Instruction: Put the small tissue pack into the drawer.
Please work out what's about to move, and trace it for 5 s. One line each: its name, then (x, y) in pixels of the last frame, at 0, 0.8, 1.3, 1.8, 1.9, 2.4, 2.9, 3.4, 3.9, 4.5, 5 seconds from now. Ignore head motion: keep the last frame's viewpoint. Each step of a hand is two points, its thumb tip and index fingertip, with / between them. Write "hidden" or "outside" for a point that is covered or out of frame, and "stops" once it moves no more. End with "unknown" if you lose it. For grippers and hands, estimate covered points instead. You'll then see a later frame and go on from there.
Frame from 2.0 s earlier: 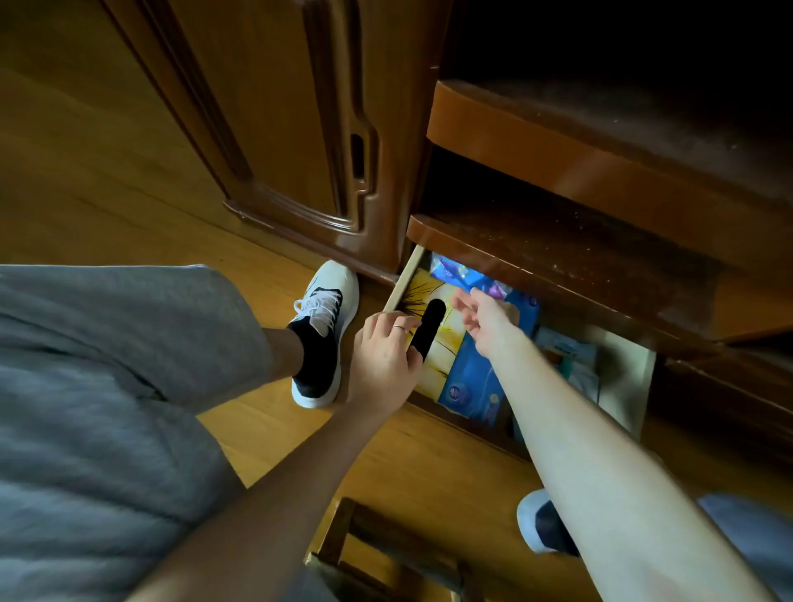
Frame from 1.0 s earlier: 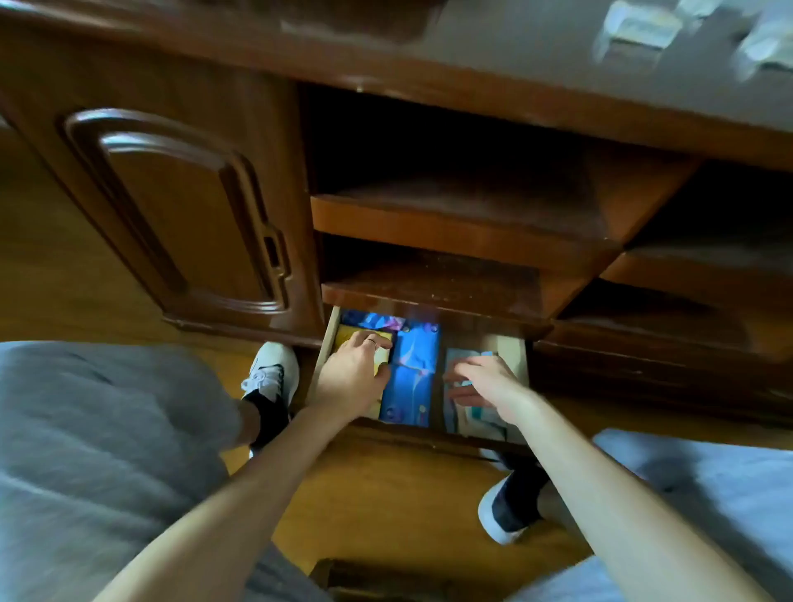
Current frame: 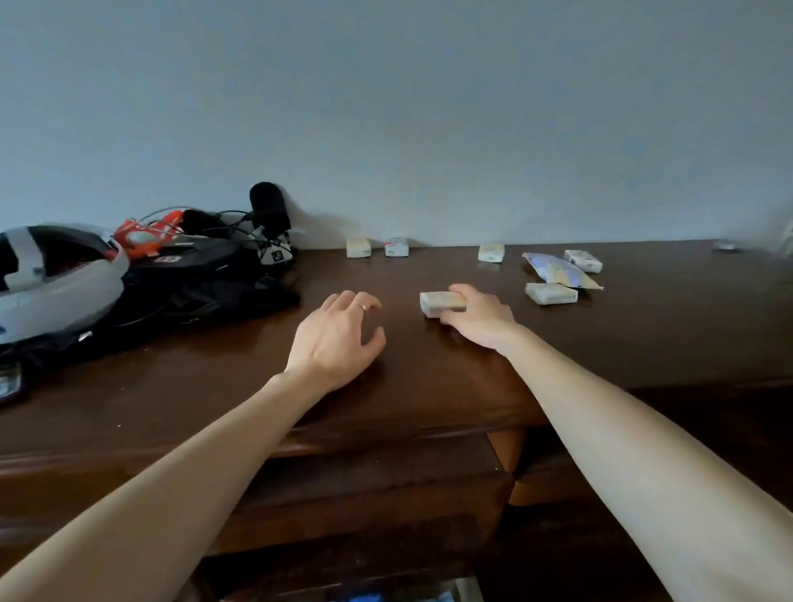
small cream tissue pack: (442, 303) hidden hidden hidden hidden hidden hidden hidden outside outside outside
small beige tissue pack: (551, 293) (435, 319) (416, 318) (333, 304) (333, 305) (347, 304) (350, 314) (361, 486) outside outside outside
small yellow tissue pack: (358, 248) (358, 248) (358, 248) (358, 248) (358, 248) (359, 243) (392, 280) (445, 495) outside outside outside
small blue-white tissue pack: (396, 247) (396, 247) (396, 247) (396, 247) (396, 247) (398, 287) (400, 356) (405, 508) outside outside outside
left hand: (378, 327)/(374, 308) (451, 328)/(434, 273) (416, 328)/(407, 317) (318, 297)/(329, 296) (316, 297)/(330, 294) (321, 292)/(334, 291) (333, 309)/(333, 302) (329, 532)/(349, 525) outside outside outside
right hand: (442, 316)/(450, 285) (481, 298)/(458, 275) (423, 323)/(411, 305) (384, 280)/(395, 263) (367, 269)/(386, 255) (350, 248)/(379, 244) (402, 297)/(406, 274) (411, 516)/(433, 448) outside outside outside

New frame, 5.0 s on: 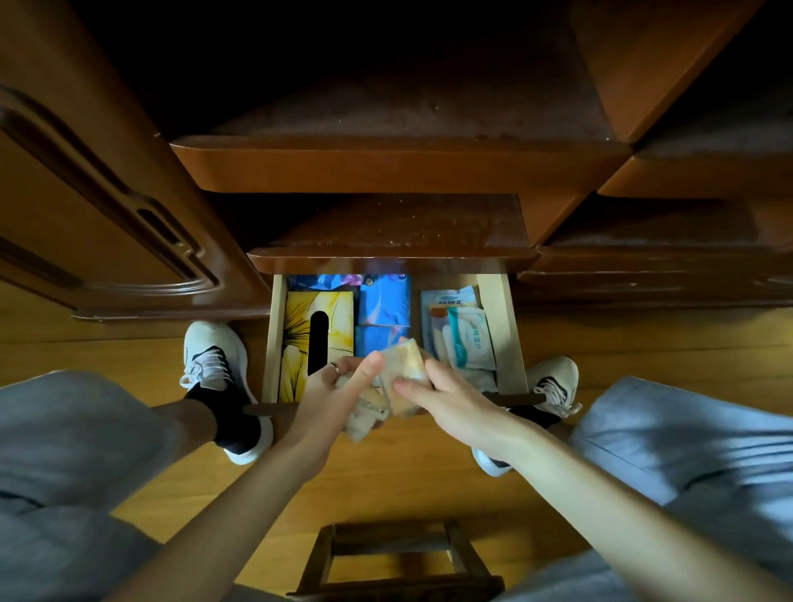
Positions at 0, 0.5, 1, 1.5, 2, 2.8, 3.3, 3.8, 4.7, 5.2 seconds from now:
small cream tissue pack: (359, 423) (353, 422) (358, 433) (353, 427) (346, 429) (348, 426) (350, 426) (368, 396) (358, 391) (362, 387)
small beige tissue pack: (369, 398) (366, 396) (376, 403) (365, 400) (358, 404) (362, 401) (363, 403) (360, 364) (423, 376) (425, 378)
small yellow tissue pack: (404, 372) (396, 362) (435, 323) (424, 355) (425, 333) (420, 341) stops
small blue-white tissue pack: (413, 371) (416, 358) (432, 341) (423, 373) (423, 379) (423, 379) (423, 379) (423, 379) hidden hidden
teal and white wipes pack: (467, 338) (467, 338) (467, 338) (467, 338) (467, 338) (465, 318) (467, 319) (466, 311) stops
left hand: (380, 354)/(376, 370) (376, 369)/(370, 367) (381, 373)/(379, 360) (368, 377)/(368, 369) (359, 381)/(361, 372) (361, 378)/(364, 369) (364, 379)/(365, 371) (372, 367)/(348, 346) (377, 383)/(358, 357) (373, 377)/(361, 353)
right hand: (391, 375)/(386, 350) (401, 366)/(409, 342) (436, 323)/(445, 317) (424, 358)/(437, 363) (427, 328)/(433, 336) (430, 343)/(438, 341) (429, 343)/(438, 321) (400, 331)/(400, 336) (422, 375)/(443, 379) (428, 379)/(446, 368)

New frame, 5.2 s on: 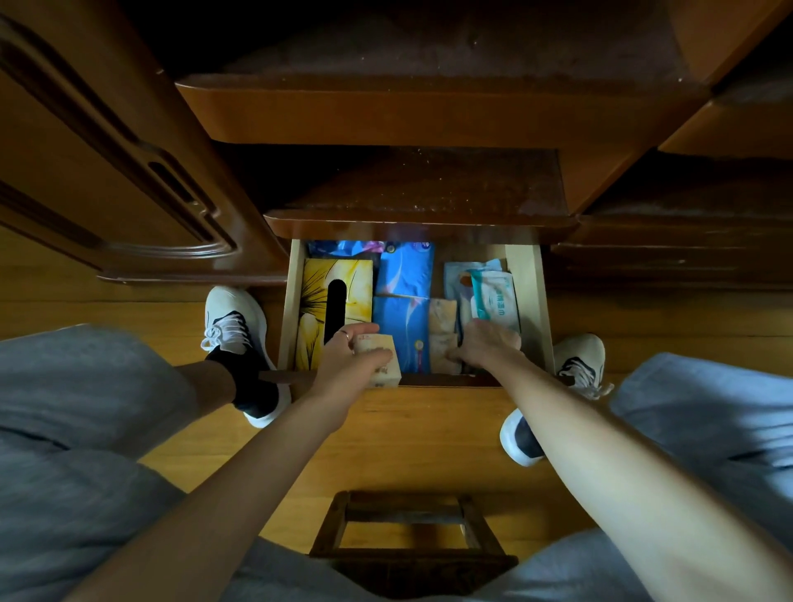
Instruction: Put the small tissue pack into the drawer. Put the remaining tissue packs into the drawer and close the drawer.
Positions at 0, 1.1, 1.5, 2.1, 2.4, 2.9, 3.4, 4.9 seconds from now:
small cream tissue pack: (379, 359) (442, 311) stops
left hand: (392, 349)/(379, 324) (382, 374)/(378, 357) (380, 377)/(379, 361) (386, 381)/(379, 359) (386, 380)/(381, 360) (393, 361)/(392, 341) (530, 7)/outside outside
right hand: (448, 354)/(467, 344) (440, 313)/(444, 305) (425, 286)/(447, 271) (394, 282)/(427, 252) (424, 265)/(438, 259) (459, 292)/(465, 276) (651, 197)/(632, 189) outside

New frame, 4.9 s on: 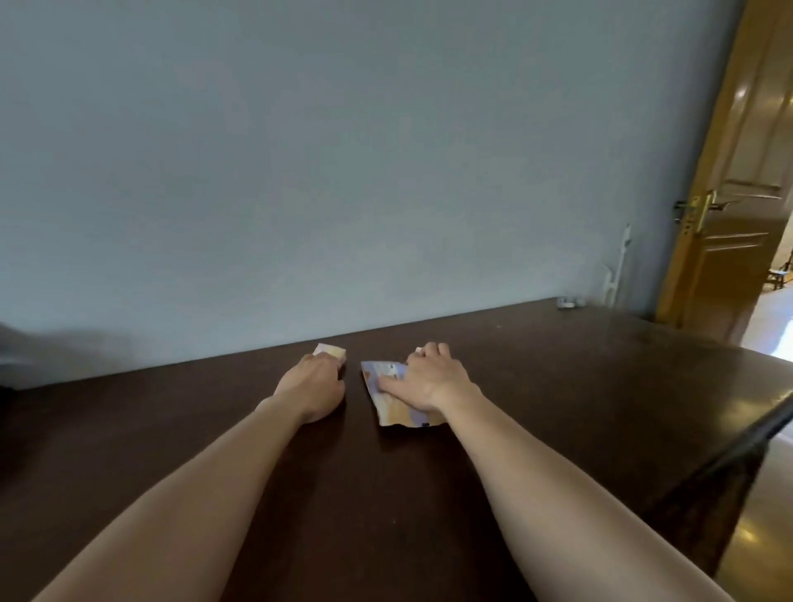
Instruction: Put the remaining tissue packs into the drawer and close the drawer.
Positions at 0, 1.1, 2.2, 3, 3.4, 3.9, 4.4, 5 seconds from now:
small pale yellow tissue pack: (330, 355) outside hidden outside stops
small red-and-white tissue pack: (421, 353) outside hidden outside outside outside stops
purple and cream wipes pack: (401, 393) outside stops
left hand: (335, 380)/(336, 372) outside unknown
right hand: (376, 378)/(418, 360) outside/(208, 544) unknown

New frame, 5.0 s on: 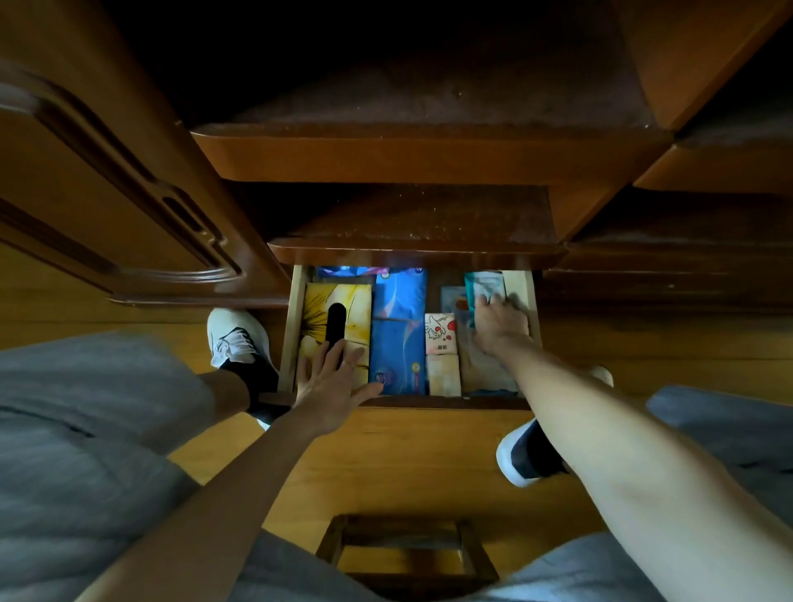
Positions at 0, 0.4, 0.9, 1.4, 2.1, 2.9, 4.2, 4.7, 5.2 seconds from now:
purple and cream wipes pack: outside outside outside outside (483, 345) (485, 344) (482, 322) stops
teal and white wipes pack: (486, 295) (497, 287) (397, 240) (396, 187) (374, 313) (407, 325) (481, 357) (491, 361) (493, 349)
left hand: (380, 381)/(361, 347) (409, 328)/(394, 312) (408, 233)/(420, 231) (409, 158)/(415, 162) (388, 296)/(385, 298) (398, 318)/(402, 309) (401, 326)/(400, 319) (376, 411)/(368, 386) (374, 404)/(371, 374)
right hand: (478, 323)/(483, 297) (488, 306)/(497, 297) outside outside (515, 368)/(498, 349) (485, 347)/(474, 324) (500, 378)/(494, 340) (480, 364)/(485, 336) (448, 410)/(455, 392)

